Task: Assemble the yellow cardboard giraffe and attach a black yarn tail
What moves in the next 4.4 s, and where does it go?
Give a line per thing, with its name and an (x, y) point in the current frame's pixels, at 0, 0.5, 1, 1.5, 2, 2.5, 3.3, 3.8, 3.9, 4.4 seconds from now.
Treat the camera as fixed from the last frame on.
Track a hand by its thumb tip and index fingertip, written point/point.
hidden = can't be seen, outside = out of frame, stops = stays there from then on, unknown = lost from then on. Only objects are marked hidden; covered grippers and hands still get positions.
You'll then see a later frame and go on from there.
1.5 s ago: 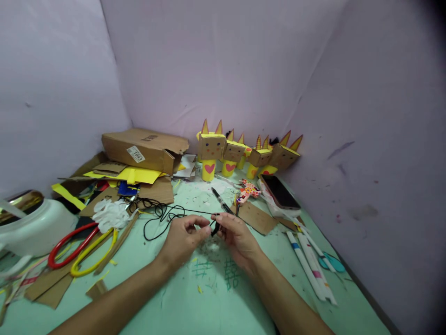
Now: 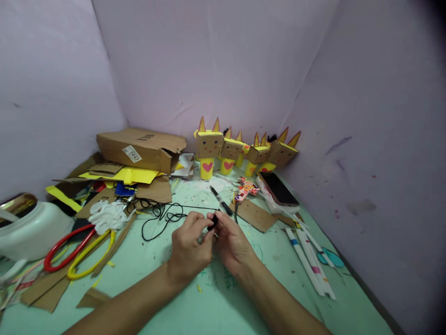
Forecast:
black yarn: (213, 222) (214, 224) (217, 230) (208, 215) (218, 187) (204, 234) (207, 231) (209, 238) stops
left hand: (210, 228)/(216, 225) (212, 230)/(213, 235) (212, 233)/(214, 235) (191, 213)/(195, 218) (136, 190)/(143, 186) (201, 223)/(211, 222) (208, 228)/(201, 225) (212, 231)/(202, 231) (212, 233)/(202, 232) (203, 227)/(202, 224)
right hand: (217, 212)/(214, 214) (220, 211)/(217, 215) (213, 217)/(216, 223) (224, 218)/(222, 216) (284, 198)/(292, 191) (202, 228)/(205, 232) (203, 227)/(207, 228) (205, 230)/(208, 230) stops

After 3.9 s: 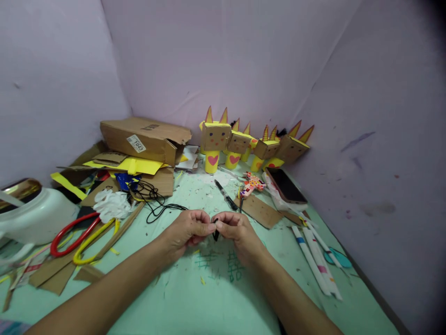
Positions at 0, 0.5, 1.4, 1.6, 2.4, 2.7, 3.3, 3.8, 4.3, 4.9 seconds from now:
black yarn: (215, 233) (213, 233) (212, 230) (215, 230) (211, 242) (210, 240) (204, 233) (200, 220) (186, 211) (200, 220)
left hand: (219, 227)/(208, 226) (209, 220)/(207, 218) (217, 226)/(206, 228) (219, 227)/(207, 229) (216, 233)/(213, 233) (213, 229)/(210, 230) (211, 218)/(204, 227) (196, 200)/(190, 209) (179, 190)/(176, 193) (194, 199)/(189, 204)
right hand: (212, 223)/(213, 225) (212, 226)/(213, 228) (210, 225)/(212, 223) (213, 222)/(212, 223) (208, 232)/(212, 237) (208, 231)/(210, 236) (203, 229)/(198, 234) (204, 228)/(197, 238) (213, 218)/(208, 204) (216, 213)/(218, 211)

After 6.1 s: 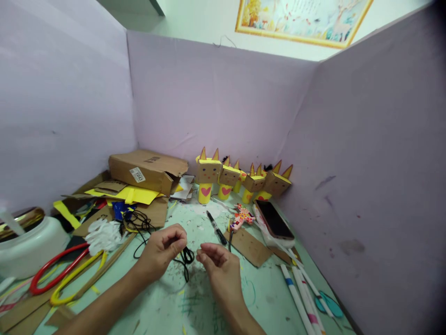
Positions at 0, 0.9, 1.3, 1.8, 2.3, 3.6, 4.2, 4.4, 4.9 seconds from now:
black yarn: (186, 259) (188, 251) (186, 251) (187, 261) (188, 268) (189, 263) (200, 270) stops
left hand: (187, 239)/(182, 249) (186, 239)/(179, 253) (185, 236)/(178, 248) (190, 242)/(184, 250) (193, 249)/(189, 258) (189, 235)/(191, 235) (199, 248)/(180, 269) (199, 247)/(181, 266) (193, 250)/(184, 263)
right hand: (199, 255)/(200, 248) (212, 243)/(210, 245) (224, 229)/(215, 233) (224, 229)/(221, 255) (202, 247)/(192, 251) (201, 254)/(198, 261) (193, 265)/(188, 273) (195, 265)/(188, 269) (196, 262)/(190, 263)

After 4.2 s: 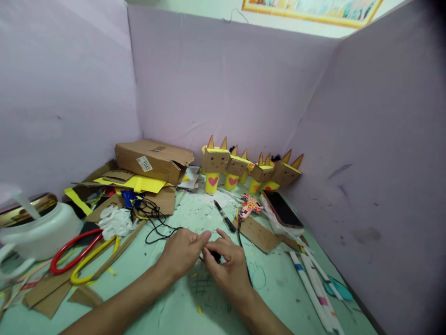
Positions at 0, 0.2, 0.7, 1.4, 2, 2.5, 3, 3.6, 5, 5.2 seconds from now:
black yarn: (213, 254) (212, 255) (212, 253) (197, 235) (195, 239) (204, 257) (203, 259) (203, 258) (204, 253) (204, 254)
left hand: (211, 234)/(192, 254) (210, 233)/(194, 250) (205, 235)/(196, 247) (189, 223)/(185, 234) (186, 222)/(184, 232) (195, 244)/(195, 251) (191, 252)/(197, 255) (196, 247)/(196, 253) (198, 239)/(192, 251) (198, 241)/(192, 253)
right hand: (206, 249)/(201, 257) (207, 250)/(201, 253) (208, 247)/(202, 248) (218, 229)/(200, 233) (219, 231)/(213, 229) (203, 246)/(198, 240) (202, 252)/(196, 255) (204, 249)/(203, 250) (226, 230)/(231, 253) (212, 237)/(207, 243)

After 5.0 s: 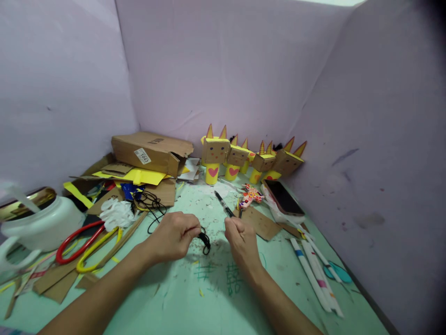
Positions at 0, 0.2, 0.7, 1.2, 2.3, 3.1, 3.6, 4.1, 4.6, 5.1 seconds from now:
black yarn: (204, 241) (205, 242) (203, 247) (205, 249) (227, 220) (227, 219) (216, 230) (212, 237) (213, 241) (213, 241)
left hand: (198, 229)/(192, 240) (199, 231)/(193, 241) (199, 235)/(192, 246) (204, 231)/(195, 245) (224, 235)/(221, 243) (211, 236)/(213, 243) (207, 232)/(211, 238) (205, 229)/(211, 234) (205, 230)/(211, 235) (205, 231)/(213, 227)
right hand: (226, 219)/(231, 241) (212, 226)/(207, 232) (201, 242)/(194, 239) (204, 238)/(202, 243) (234, 210)/(234, 213) (233, 211)/(233, 213) (216, 221)/(218, 226) (209, 231)/(210, 234) (208, 235)/(207, 238) (208, 237)/(209, 241)

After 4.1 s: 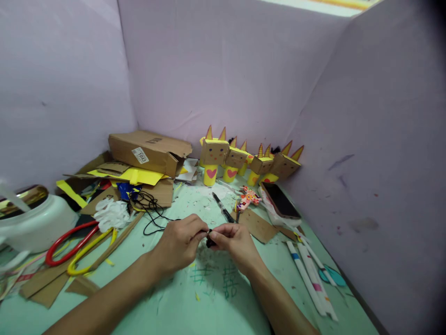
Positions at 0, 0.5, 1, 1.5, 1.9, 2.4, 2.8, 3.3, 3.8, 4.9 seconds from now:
black yarn: (210, 239) (211, 244) (210, 243) (218, 233) (214, 235) (215, 235) (216, 235) (216, 236) (215, 232) (196, 225)
left hand: (203, 231)/(208, 236) (203, 232)/(208, 237) (202, 233)/(210, 230) (219, 247)/(215, 234) (215, 244)/(211, 242) (217, 248)/(214, 246) (218, 248)/(214, 247) (217, 249)/(214, 249) (219, 246)/(219, 245) (129, 187)/(128, 191)
right hand: (207, 234)/(208, 236) (205, 237)/(205, 241) (206, 239)/(207, 243) (219, 222)/(214, 221) (213, 225)/(210, 225) (217, 224)/(213, 223) unknown

